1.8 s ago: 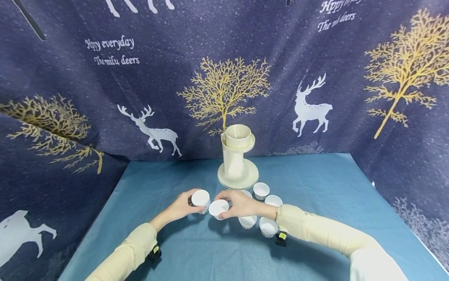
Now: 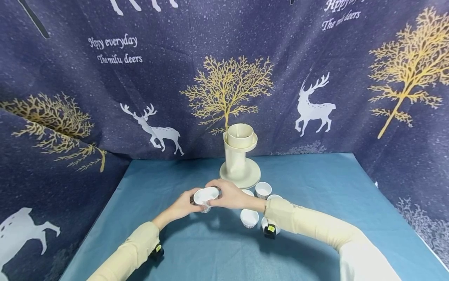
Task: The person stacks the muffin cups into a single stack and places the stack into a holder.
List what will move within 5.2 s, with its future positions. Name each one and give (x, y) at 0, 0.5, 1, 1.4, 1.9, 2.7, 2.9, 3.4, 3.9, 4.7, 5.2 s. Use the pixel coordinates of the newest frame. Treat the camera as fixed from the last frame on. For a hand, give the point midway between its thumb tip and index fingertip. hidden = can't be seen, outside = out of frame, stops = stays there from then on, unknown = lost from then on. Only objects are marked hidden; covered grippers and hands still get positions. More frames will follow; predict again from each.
right hand: (206, 196) (200, 192) (198, 194) (197, 197) (199, 200) (202, 194) (204, 194) (212, 189) (219, 186) (231, 186) (241, 191)

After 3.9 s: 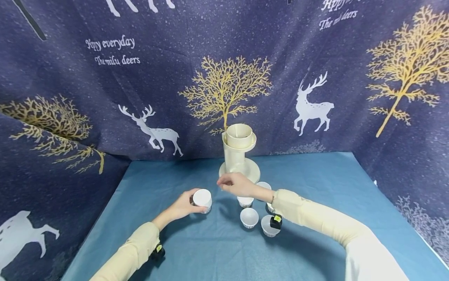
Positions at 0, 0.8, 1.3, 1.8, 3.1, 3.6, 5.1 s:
right hand: (218, 186) (231, 186) (240, 191) (245, 193) (245, 198) (244, 199) (236, 196)

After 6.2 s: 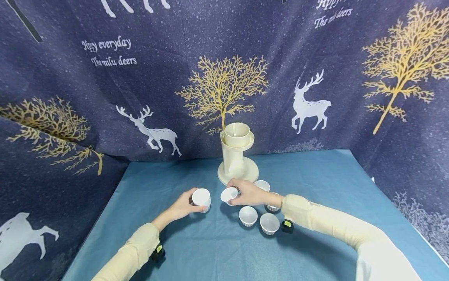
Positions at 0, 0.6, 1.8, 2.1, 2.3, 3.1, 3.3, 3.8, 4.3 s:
white fluted muffin cup: (229, 195) (224, 197) (217, 196) (216, 194) (215, 194) (210, 188) (208, 190) (201, 192) (198, 193)
right hand: (227, 197) (221, 199) (214, 198) (212, 197) (212, 196) (207, 190) (205, 192) (199, 193) (195, 193)

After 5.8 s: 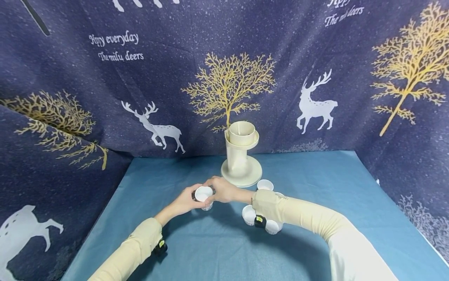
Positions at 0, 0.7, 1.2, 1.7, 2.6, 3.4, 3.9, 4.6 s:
right hand: (202, 195) (203, 195) (207, 194) (213, 189) (224, 188) (236, 198) (241, 204) (248, 217)

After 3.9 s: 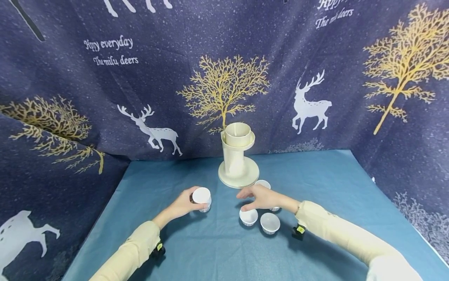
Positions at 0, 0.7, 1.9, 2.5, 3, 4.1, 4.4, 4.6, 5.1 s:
white fluted muffin cup: (248, 216) (248, 216) (247, 216) (245, 213) (242, 211) (236, 206) (235, 206) stops
right hand: (238, 204) (245, 217) (244, 217) (241, 216) (239, 213) (232, 209) (231, 209) stops

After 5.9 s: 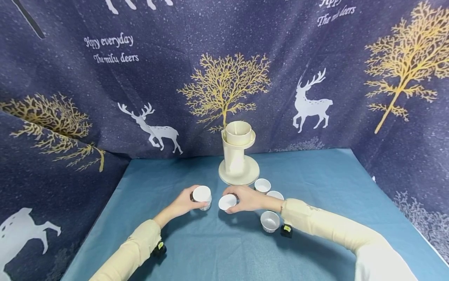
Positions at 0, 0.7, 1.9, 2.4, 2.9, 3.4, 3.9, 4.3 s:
white fluted muffin cup: (228, 203) (223, 201) (217, 196) (215, 192) (210, 188) (203, 189) (200, 191) (201, 193)
right hand: (223, 206) (218, 204) (211, 198) (209, 194) (205, 190) (199, 189) (196, 191) (197, 195)

